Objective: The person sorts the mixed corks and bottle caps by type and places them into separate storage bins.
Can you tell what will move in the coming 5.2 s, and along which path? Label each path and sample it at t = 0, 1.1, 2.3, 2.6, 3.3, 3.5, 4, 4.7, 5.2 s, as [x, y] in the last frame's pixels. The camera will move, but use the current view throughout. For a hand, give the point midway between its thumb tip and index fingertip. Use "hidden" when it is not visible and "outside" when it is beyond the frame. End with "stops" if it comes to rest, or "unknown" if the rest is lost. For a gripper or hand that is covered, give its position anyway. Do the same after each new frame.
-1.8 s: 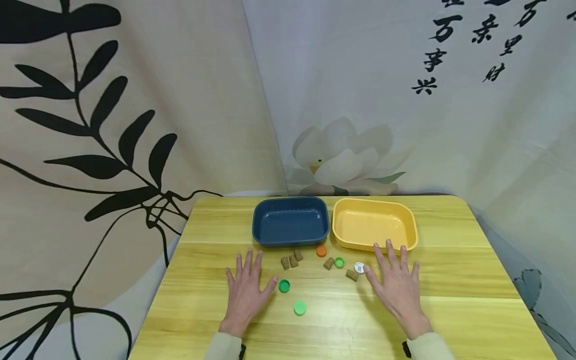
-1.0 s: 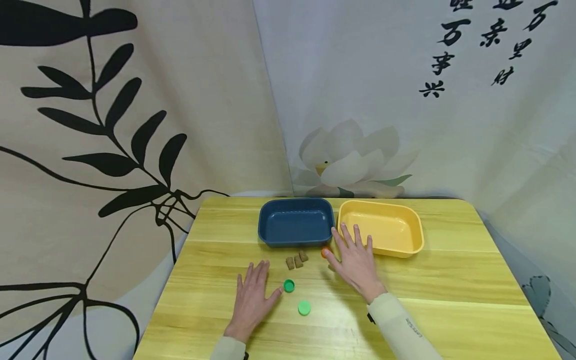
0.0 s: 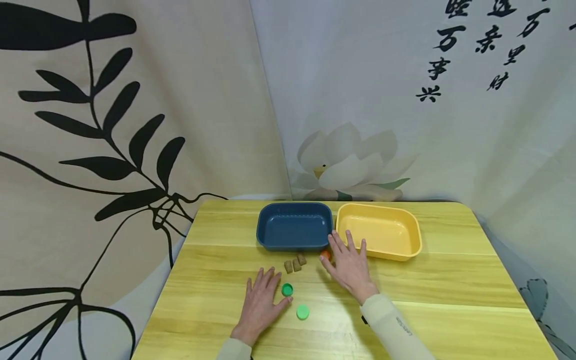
dark green bottle cap: [287, 290] [287, 281] [292, 229] stops
left hand: [281, 285] [282, 280] [287, 228] [286, 227] [287, 235] [288, 246] [297, 272] [305, 301] [304, 311]

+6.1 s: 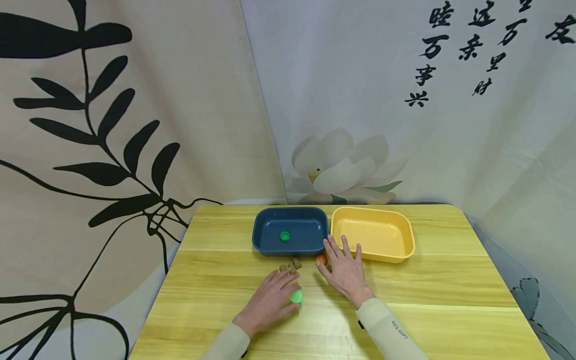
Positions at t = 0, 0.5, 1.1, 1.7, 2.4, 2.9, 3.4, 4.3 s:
light green bottle cap: [296, 296] [292, 261] [294, 234] [294, 230] [292, 241] stops
left hand: [295, 296] [289, 262] [292, 235] [292, 231] [290, 228] [290, 228] [284, 252] [273, 273]

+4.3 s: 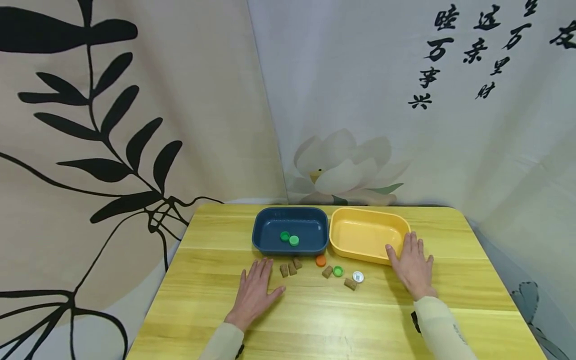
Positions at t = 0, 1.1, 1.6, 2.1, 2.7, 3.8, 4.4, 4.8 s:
brown cork: [284, 271] [285, 276] [292, 275] [318, 261] [342, 245] [339, 252] stops
left hand: [273, 273] [280, 279] [287, 276] [313, 262] [338, 245] [325, 233] [294, 244] [291, 254]

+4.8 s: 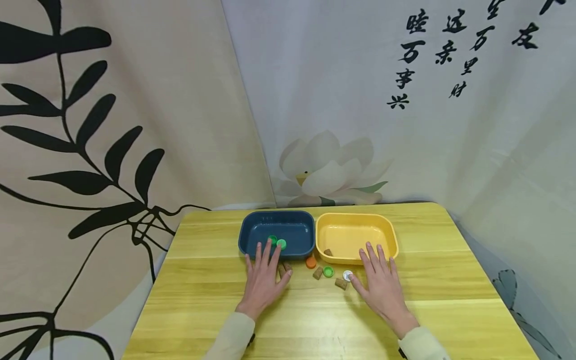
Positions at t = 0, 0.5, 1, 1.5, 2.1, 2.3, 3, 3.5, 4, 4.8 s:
brown cork: [341, 283] [341, 283] [339, 285] [346, 283] [358, 252] [355, 243] [340, 247] [334, 252] stops
left hand: [280, 257] [280, 262] [284, 266] [312, 263] [322, 264] [322, 264] unknown
right hand: [350, 262] [330, 281] [334, 287] [341, 284] [352, 253] [349, 244] [342, 240] [364, 242] [381, 241] [382, 242]

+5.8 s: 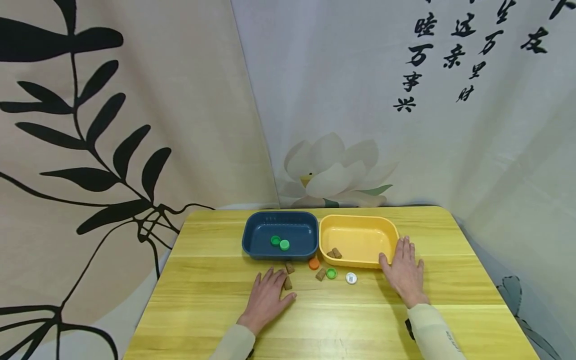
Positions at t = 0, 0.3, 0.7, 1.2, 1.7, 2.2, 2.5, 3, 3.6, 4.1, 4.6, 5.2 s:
brown cork: [287, 283] [287, 283] [288, 286] [301, 280] [330, 255] [336, 241] [335, 239] [327, 235] stops
left hand: [286, 283] [285, 283] [284, 287] [296, 280] [324, 256] [330, 242] [330, 240] [329, 235] [320, 253] [309, 266] [292, 273] [289, 279]

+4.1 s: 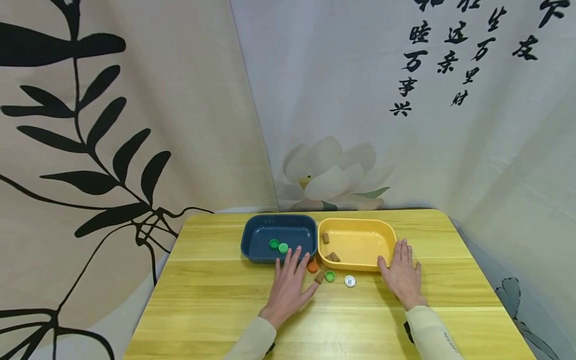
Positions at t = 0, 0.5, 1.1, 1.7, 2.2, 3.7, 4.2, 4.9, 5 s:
brown cork: hidden hidden hidden hidden [294, 286] [298, 286] [310, 277] [331, 253] [333, 249]
left hand: [307, 269] [291, 276] [288, 282] [291, 281] [293, 286] [294, 285] [305, 276] [326, 254] [328, 251]

